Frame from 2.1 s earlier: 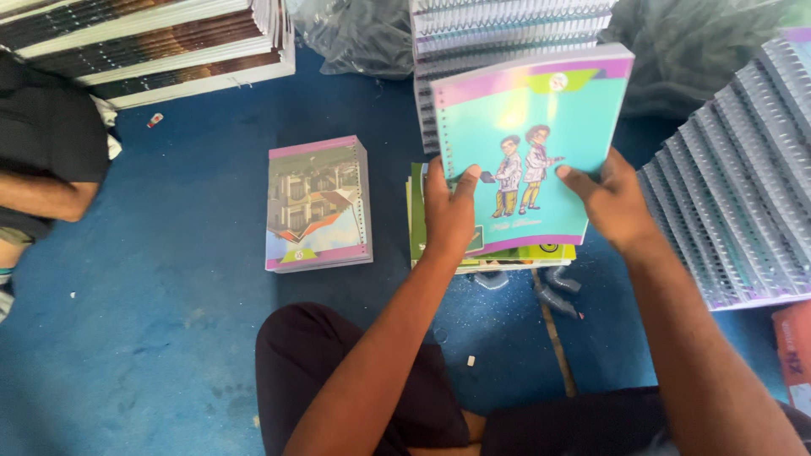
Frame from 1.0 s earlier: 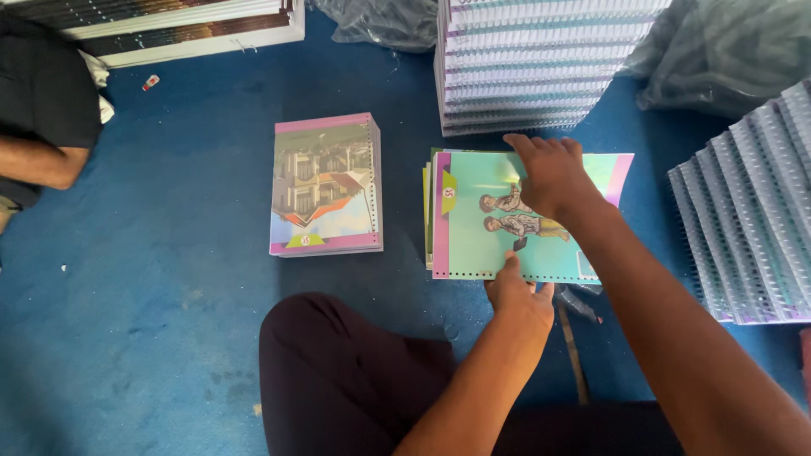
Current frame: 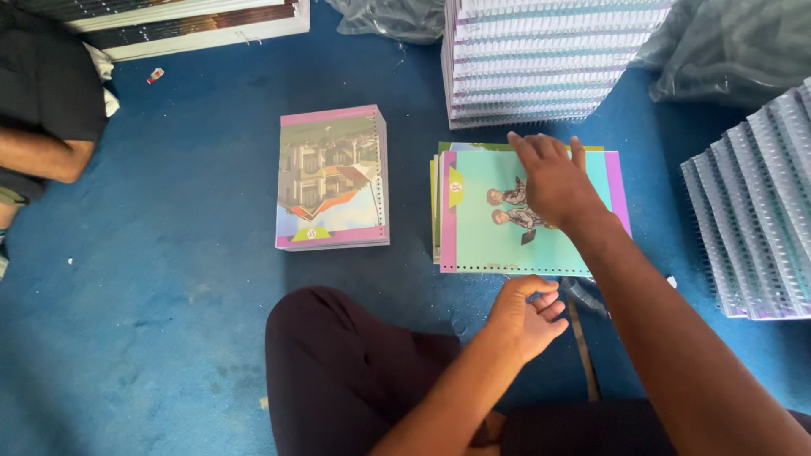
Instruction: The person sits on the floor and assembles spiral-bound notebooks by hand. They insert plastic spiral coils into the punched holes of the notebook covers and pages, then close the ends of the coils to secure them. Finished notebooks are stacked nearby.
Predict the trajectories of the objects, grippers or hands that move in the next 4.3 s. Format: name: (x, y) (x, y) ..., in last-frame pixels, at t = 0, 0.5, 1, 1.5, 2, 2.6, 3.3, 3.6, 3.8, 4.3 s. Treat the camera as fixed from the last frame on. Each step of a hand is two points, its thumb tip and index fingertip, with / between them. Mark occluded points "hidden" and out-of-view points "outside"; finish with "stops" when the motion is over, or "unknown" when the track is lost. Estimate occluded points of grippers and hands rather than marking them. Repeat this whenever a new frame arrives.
clear plastic spiral coil: (511, 272) (511, 272) (511, 272) (508, 284) (514, 279) (525, 244) (518, 247) (520, 237) (516, 248) (509, 259)
left hand: (549, 285)/(546, 280) (500, 306)/(506, 288) (499, 287)/(504, 267) (505, 301)/(499, 278) (520, 279)/(512, 258) (533, 241)/(529, 212) (486, 239)/(485, 223) (468, 237)/(469, 226) (471, 246)/(484, 236) (482, 262)/(481, 259)
right hand: (533, 184)/(514, 135) (589, 198)/(602, 166) (589, 245)/(591, 236) (562, 250)/(561, 233) (551, 237)/(546, 237) (549, 222)/(542, 222) (576, 229)/(562, 225) (586, 228)/(572, 224) (568, 235)/(555, 232) (566, 234)/(556, 232)

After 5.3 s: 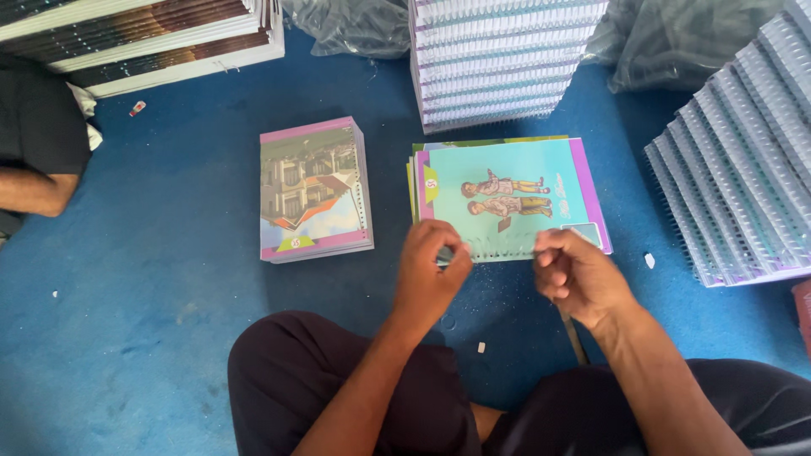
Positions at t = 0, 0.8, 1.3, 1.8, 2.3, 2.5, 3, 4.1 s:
clear plastic spiral coil: (494, 251) (474, 209) (489, 241) (495, 240) (500, 235) (499, 239) (528, 241) (502, 205)
left hand: (465, 249)/(454, 251) (360, 208)/(357, 214) (467, 246)/(460, 251) (468, 241)/(467, 247) (484, 266)/(483, 257) (494, 262)/(487, 247) (480, 258)/(477, 255) (327, 209)/(334, 207)
right hand: (546, 239)/(553, 249) (647, 204)/(648, 210) (534, 232)/(535, 224) (490, 278)/(483, 259) (503, 262)/(501, 244) (509, 258)/(503, 252) (598, 208)/(585, 211) (689, 196)/(685, 201)

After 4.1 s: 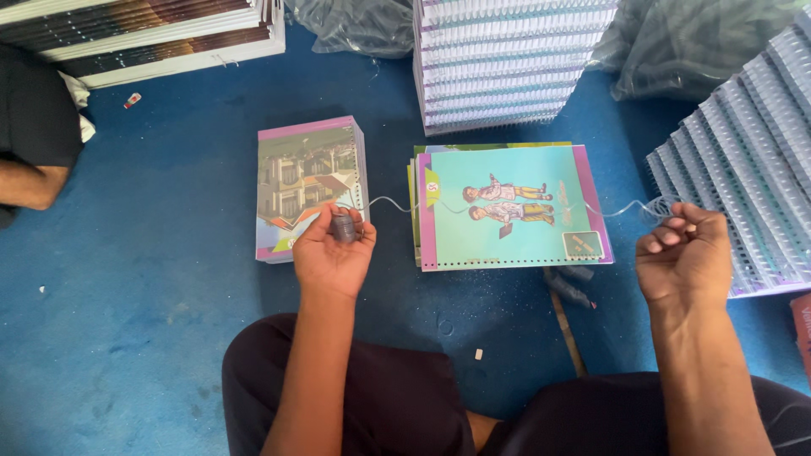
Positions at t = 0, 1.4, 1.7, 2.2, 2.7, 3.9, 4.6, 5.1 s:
clear plastic spiral coil: (501, 209) (506, 234) (507, 238) (505, 245) (511, 243) (516, 232) (508, 201) (499, 191)
left hand: (324, 209)/(331, 207) (488, 260)/(490, 254) (498, 268)/(493, 254) (500, 274)/(488, 250) (490, 261)/(474, 244) (473, 251)/(480, 250) (403, 209)/(410, 212) (275, 204)/(278, 206)
right hand: (686, 205)/(683, 211) (502, 270)/(497, 246) (512, 264)/(502, 246) (504, 266)/(501, 258) (519, 254)/(518, 253) (506, 260)/(507, 252) (612, 192)/(607, 203) (687, 185)/(682, 193)

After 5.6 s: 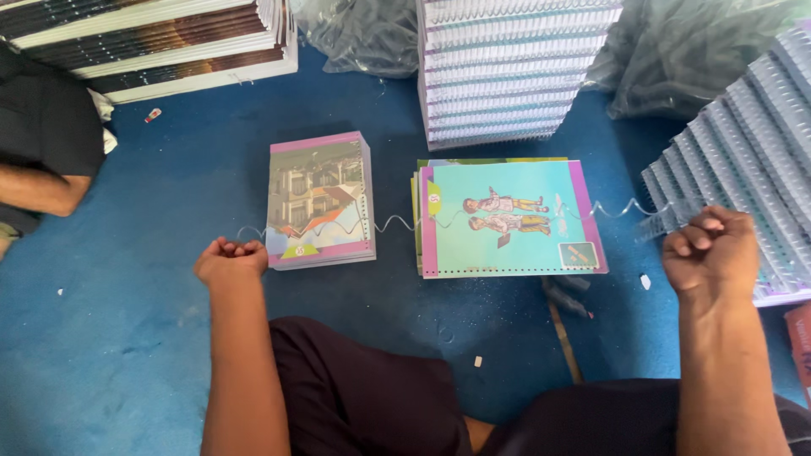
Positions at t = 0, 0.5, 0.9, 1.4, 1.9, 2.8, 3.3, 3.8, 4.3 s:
clear plastic spiral coil: (482, 220) (486, 218) (492, 204) (498, 243) (494, 240) (490, 263) (485, 256) (491, 264) (487, 254)
left hand: (216, 244)/(218, 240) (221, 232)/(224, 227) (336, 208)/(339, 211) (449, 243)/(451, 253) (478, 259)/(480, 241) (474, 265)/(474, 248) (451, 248)/(454, 231) (485, 276)/(486, 251) (473, 264)/(474, 241)
right hand: (717, 209)/(719, 219) (723, 213)/(724, 222) (630, 212)/(624, 216) (520, 246)/(519, 253) (498, 264)/(495, 251) (496, 281)/(500, 247) (515, 270)/(509, 266) (498, 283)/(494, 258) (515, 276)/(509, 240)

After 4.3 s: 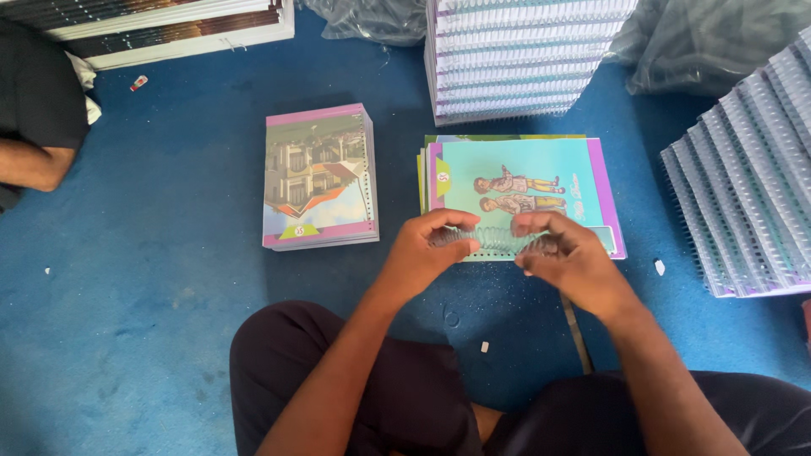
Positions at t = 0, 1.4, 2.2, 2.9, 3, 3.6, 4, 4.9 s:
clear plastic spiral coil: (492, 237) (430, 252) (425, 259) (424, 258) (424, 258) (418, 272) (424, 272) (428, 271)
left hand: (477, 247)/(478, 223) (418, 250)/(435, 246) (439, 264)/(442, 256) (441, 261)/(436, 264) (440, 262)/(435, 264) (445, 244)/(447, 260) (451, 244)/(453, 259) (454, 243)/(456, 261)
right hand: (519, 260)/(514, 222) (459, 286)/(458, 270) (450, 274)/(444, 267) (449, 272)/(443, 268) (449, 273)/(442, 269) (450, 267)/(444, 273) (454, 263)/(444, 270) (461, 258)/(453, 268)

